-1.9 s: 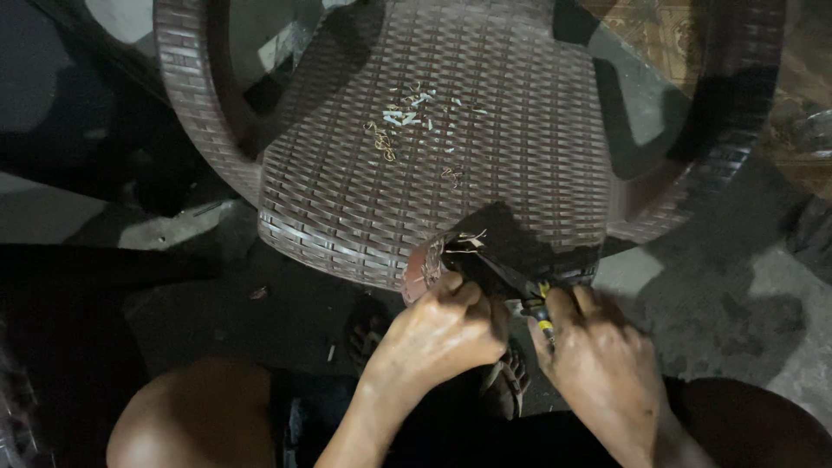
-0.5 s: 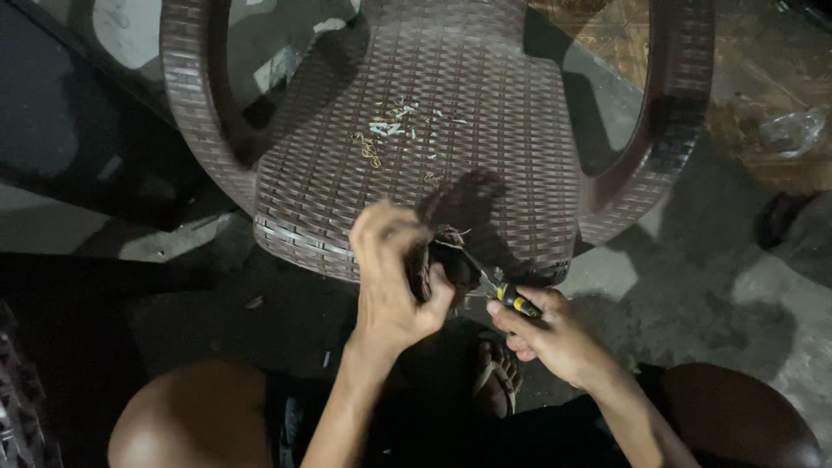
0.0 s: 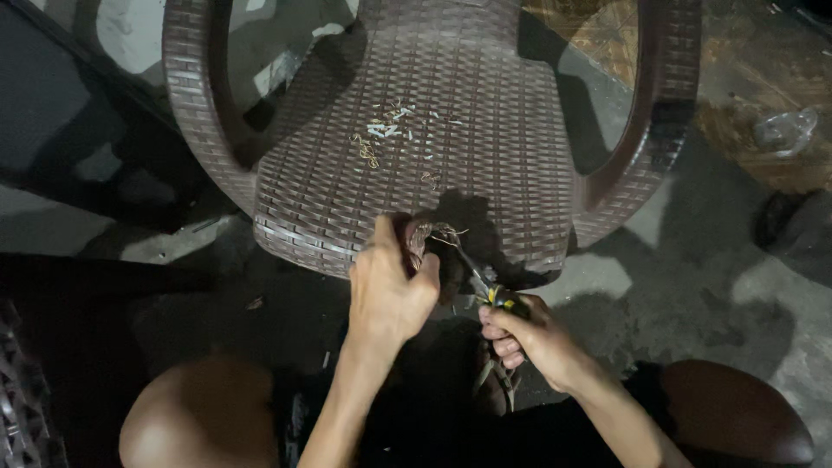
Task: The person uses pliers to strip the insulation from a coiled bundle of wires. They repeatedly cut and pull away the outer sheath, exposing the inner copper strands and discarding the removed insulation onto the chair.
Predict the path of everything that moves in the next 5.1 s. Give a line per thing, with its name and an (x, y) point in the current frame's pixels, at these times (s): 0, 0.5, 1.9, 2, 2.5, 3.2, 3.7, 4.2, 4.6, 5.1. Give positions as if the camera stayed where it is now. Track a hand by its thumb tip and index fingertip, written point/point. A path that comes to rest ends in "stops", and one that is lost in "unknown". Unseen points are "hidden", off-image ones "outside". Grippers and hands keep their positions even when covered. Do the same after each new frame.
reddish-brown ring with coiled copper wires (motor stator): (433, 257) (424, 257) (423, 197) (422, 197) (423, 194) (420, 194) (424, 193) (421, 190) (424, 197) (428, 197)
needle-nose pliers with yellow-black handles: (494, 296) (485, 299) (464, 255) (463, 254) (468, 255) (466, 258) (477, 243) (473, 229) (484, 234) (493, 230)
left hand: (427, 258)/(404, 227) (413, 247)/(405, 211) (409, 177)/(412, 153) (405, 181)/(411, 151) (409, 178)/(413, 151) (402, 179)/(414, 157) (406, 175)/(399, 160) (418, 174)/(399, 169) (412, 181)/(400, 174) (411, 182)/(405, 173)
right hand: (483, 317)/(490, 325) (489, 335)/(480, 324) (461, 289)/(457, 277) (464, 290)/(459, 276) (470, 292)/(462, 275) (472, 294)/(461, 278) (476, 249)/(461, 265) (467, 245)/(502, 229) (482, 246)/(497, 218) (498, 260)/(502, 253)

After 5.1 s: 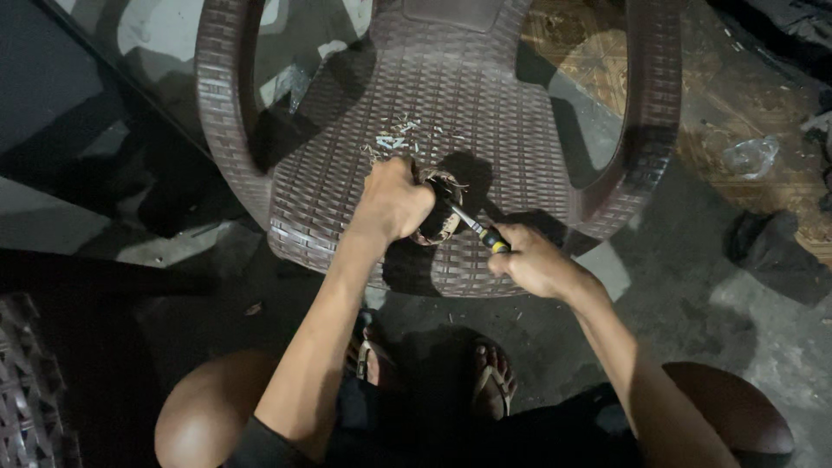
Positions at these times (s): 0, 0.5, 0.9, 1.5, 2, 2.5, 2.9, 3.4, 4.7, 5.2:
reddish-brown ring with coiled copper wires (motor stator): (430, 205) (431, 204) (433, 206) (434, 204) (432, 211) (437, 208) (434, 202) (414, 228) (498, 223) (417, 217)
needle-nose pliers with yellow-black handles: (490, 238) (492, 237) (485, 243) (491, 231) (485, 245) (493, 237) (492, 241) (580, 216) (606, 207) (531, 236)
left hand: (415, 191)/(408, 182) (418, 187)/(419, 174) (431, 185)/(403, 182) (450, 193)/(429, 181) (442, 195)/(418, 179) (446, 199)/(431, 170) (439, 215)/(422, 172) (374, 241)/(420, 169) (441, 211)/(475, 181) (430, 181)/(415, 166)
right hand: (495, 266)/(498, 260) (499, 270)/(490, 259) (489, 266)/(506, 242) (504, 239)/(506, 226) (493, 259)/(493, 242) (500, 262)/(498, 259) (489, 269)/(512, 232) (555, 254)/(543, 235) (531, 249)/(564, 204) (515, 247)/(532, 217)

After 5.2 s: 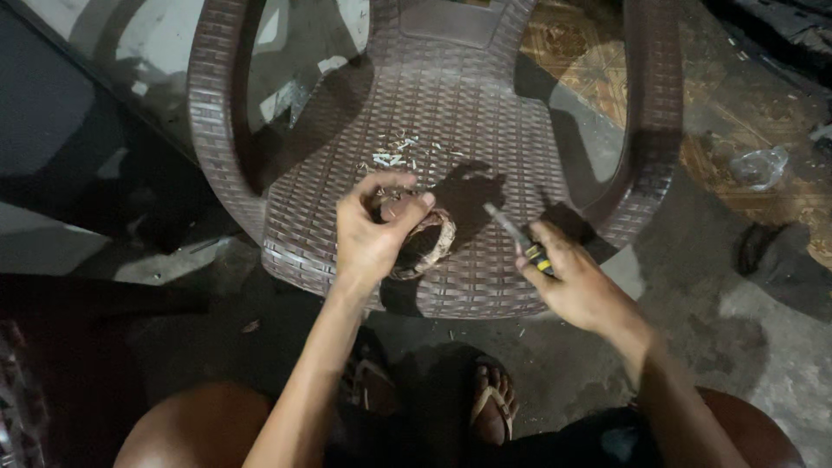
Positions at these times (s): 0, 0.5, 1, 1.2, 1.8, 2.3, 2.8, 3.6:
reddish-brown ring with coiled copper wires (motor stator): (415, 235) (432, 235) (441, 233) (441, 230) (435, 226) (422, 242) (444, 240) (438, 212)
needle-nose pliers with yellow-black handles: (532, 252) (507, 277) (483, 276) (478, 277) (472, 283) (488, 283) (522, 266) (513, 262)
left hand: (428, 200)/(414, 184) (449, 211)/(435, 189) (464, 217)/(446, 190) (471, 214)/(449, 186) (459, 209)/(440, 185) (440, 224)/(441, 217) (465, 221)/(466, 212) (445, 177)/(442, 171)
right hand: (516, 264)/(533, 233) (525, 298)/(529, 261) (496, 307)/(507, 261) (495, 309)/(503, 269) (469, 299)/(484, 277) (495, 304)/(487, 276) (534, 280)/(529, 252) (514, 284)/(525, 249)

